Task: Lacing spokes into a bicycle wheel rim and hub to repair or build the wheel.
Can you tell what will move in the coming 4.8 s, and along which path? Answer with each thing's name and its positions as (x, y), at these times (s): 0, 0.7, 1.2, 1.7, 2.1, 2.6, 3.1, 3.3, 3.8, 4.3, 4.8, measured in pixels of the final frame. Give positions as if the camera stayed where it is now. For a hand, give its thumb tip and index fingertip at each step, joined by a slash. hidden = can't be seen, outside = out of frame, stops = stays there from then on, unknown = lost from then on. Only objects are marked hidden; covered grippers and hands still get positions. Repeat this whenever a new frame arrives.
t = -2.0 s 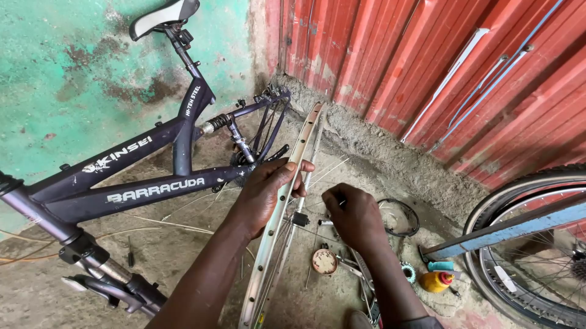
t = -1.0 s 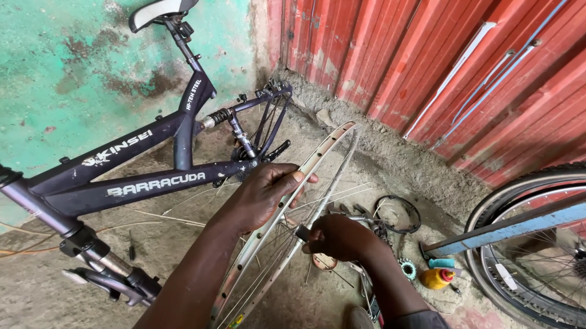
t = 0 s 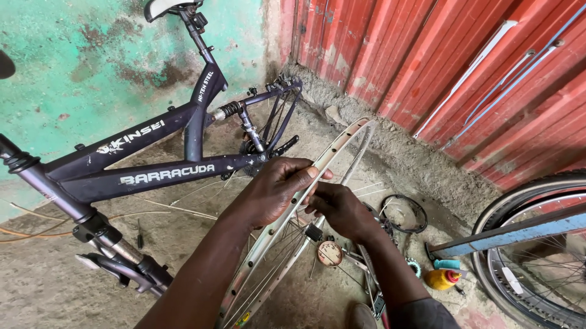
silver bicycle wheel with hub and spokes: (295, 228) (290, 234) (291, 228) (290, 222) (289, 221) (284, 219) (280, 221) (281, 222) (295, 222) (307, 210) (306, 199)
left hand: (315, 168)/(315, 196) (313, 169)/(319, 191) (313, 171)/(317, 190) (304, 166)/(315, 173) (299, 162)/(308, 165) (303, 158)/(293, 179) (296, 153)/(281, 177) (291, 159)/(299, 176) (299, 163)/(306, 153) (308, 217)/(318, 234) (301, 193)/(310, 204)
right hand: (309, 199)/(300, 199) (299, 206)/(297, 216) (324, 178)/(300, 194) (313, 173)/(293, 185) (330, 257)/(332, 262) (281, 245)/(273, 244) (262, 255)/(267, 266) (313, 228)/(305, 227) (340, 156)/(317, 154) (348, 143)/(332, 144) (384, 131)/(359, 120)

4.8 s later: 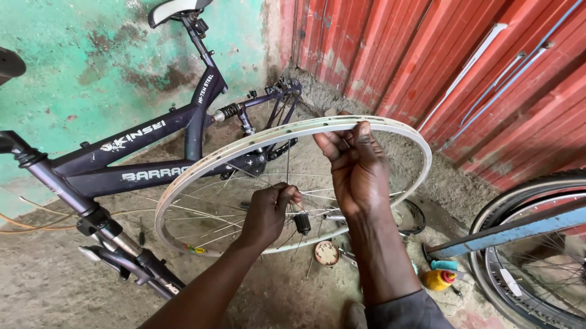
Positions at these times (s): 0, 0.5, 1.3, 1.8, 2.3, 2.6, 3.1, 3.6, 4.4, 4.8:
silver bicycle wheel with hub and spokes: (294, 192) (273, 189) (235, 200) (263, 198) (281, 200) (273, 198) (264, 197) (265, 199) (306, 225) (297, 219)
left hand: (291, 187)/(299, 197) (277, 173)/(285, 193) (272, 158)/(270, 194) (297, 172)/(286, 208) (305, 177)/(292, 214) (300, 175)/(289, 212) (289, 166)/(279, 205) (289, 167)/(281, 204) (343, 203)/(320, 235) (338, 207)/(345, 220)
right hand: (364, 126)/(342, 116) (361, 127)/(336, 115) (282, 208)/(273, 212) (290, 219)/(288, 221) (298, 215)/(291, 218) (300, 215)/(292, 216) (299, 214)/(293, 214) (312, 233)/(307, 232) (308, 229)/(306, 228) (293, 205)/(293, 205)

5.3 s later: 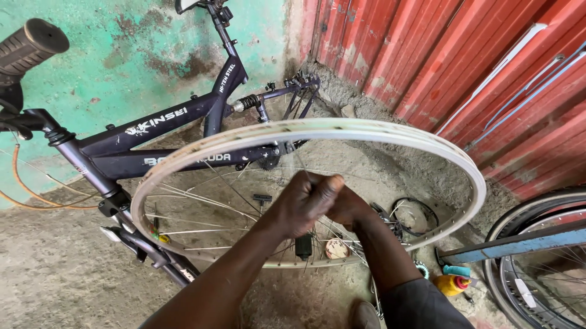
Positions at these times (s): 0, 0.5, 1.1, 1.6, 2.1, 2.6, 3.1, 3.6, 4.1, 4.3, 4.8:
silver bicycle wheel with hub and spokes: (308, 196) (277, 177) (286, 178) (286, 178) (283, 195) (274, 209) (282, 221) (282, 228) (266, 218) (262, 217) (271, 221)
left hand: (338, 178)/(317, 216) (276, 136)/(278, 165) (308, 179)/(286, 163) (308, 204)/(307, 196) (306, 204)/(311, 205) (305, 211)/(309, 213) (309, 222)/(306, 228) (306, 225)/(307, 231) (293, 219)/(294, 229) (285, 213)/(287, 226) (293, 219)/(296, 232)
right hand: (304, 192)/(305, 192) (300, 181)/(299, 183) (318, 170)/(318, 174) (312, 172)/(311, 176) (323, 171)/(321, 176) (323, 179)/(322, 183) (317, 182)/(313, 185) (325, 171)/(318, 174) (341, 178)/(335, 181) (339, 179)/(332, 182) (373, 169)/(357, 172)

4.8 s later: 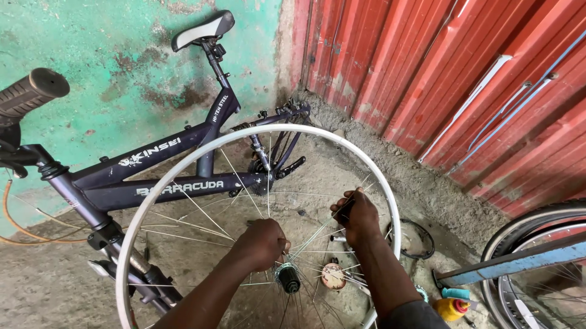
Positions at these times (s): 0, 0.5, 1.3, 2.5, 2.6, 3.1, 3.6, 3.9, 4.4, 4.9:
silver bicycle wheel with hub and spokes: (262, 247) (258, 253) (280, 272) (265, 255) (266, 250) (292, 216) (295, 224) (295, 233) (280, 235) (282, 238)
left hand: (284, 244)/(286, 257) (282, 248)/(280, 260) (298, 271)/(292, 288) (295, 253)/(288, 269) (293, 252)/(296, 257) (295, 242)/(299, 242) (306, 235)/(305, 240) (307, 239)/(301, 252) stops
right hand: (360, 191)/(345, 195) (349, 199)/(342, 205) (368, 192)/(356, 181) (301, 220)/(299, 235) (301, 215)/(298, 227) (307, 196)/(299, 208) (313, 190)/(303, 198) (313, 192)/(303, 202) (311, 194)/(302, 204) (313, 192)/(303, 199)

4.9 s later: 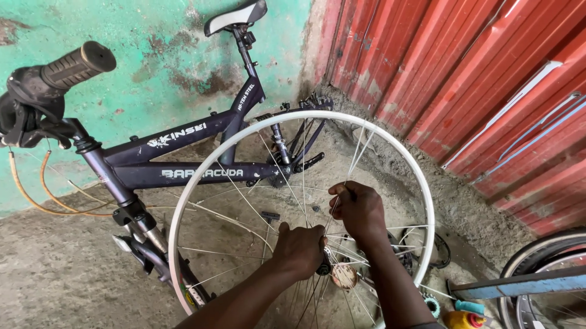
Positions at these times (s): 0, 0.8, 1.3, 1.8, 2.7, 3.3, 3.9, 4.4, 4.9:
left hand: (323, 237)/(319, 248) (313, 221)/(314, 229) (312, 220)/(314, 225) (308, 225)/(315, 227) (310, 218)/(309, 229) (304, 215)/(309, 227) (303, 214)/(305, 222) (307, 215)/(309, 225) (310, 216)/(308, 232)
right hand: (340, 188)/(329, 195) (317, 215)/(316, 220) (318, 217)/(316, 218) (319, 211)/(318, 210) (339, 210)/(340, 220) (324, 222)/(315, 224) (325, 218)/(323, 213) (326, 225)/(317, 221) (319, 235)/(319, 234)

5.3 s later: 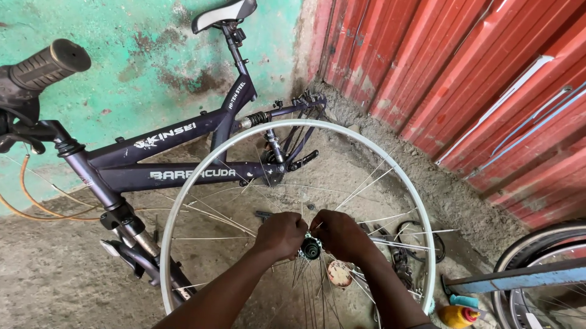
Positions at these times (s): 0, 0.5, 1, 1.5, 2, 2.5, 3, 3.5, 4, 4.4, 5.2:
silver bicycle wheel with hub and spokes: (299, 245) (298, 237) (302, 239) (295, 235) (292, 235) (293, 232) stops
left hand: (305, 220)/(303, 235) (305, 218)/(298, 229) (303, 213)/(301, 223) (305, 213)/(304, 223) (305, 214)/(302, 225) (302, 211)/(302, 223) (300, 211)/(300, 223) (297, 209)/(296, 221) (297, 208)/(299, 218) (293, 205)/(297, 216) (288, 203)/(289, 216)
right hand: (315, 231)/(315, 230) (315, 231)/(315, 228) (317, 233)/(315, 228) (319, 232)/(317, 225) (310, 231)/(315, 220) (318, 221)/(318, 218) (320, 228)/(318, 218) (327, 221)/(320, 214) (322, 220)/(319, 204) (325, 238)/(326, 240) (333, 233)/(334, 231)

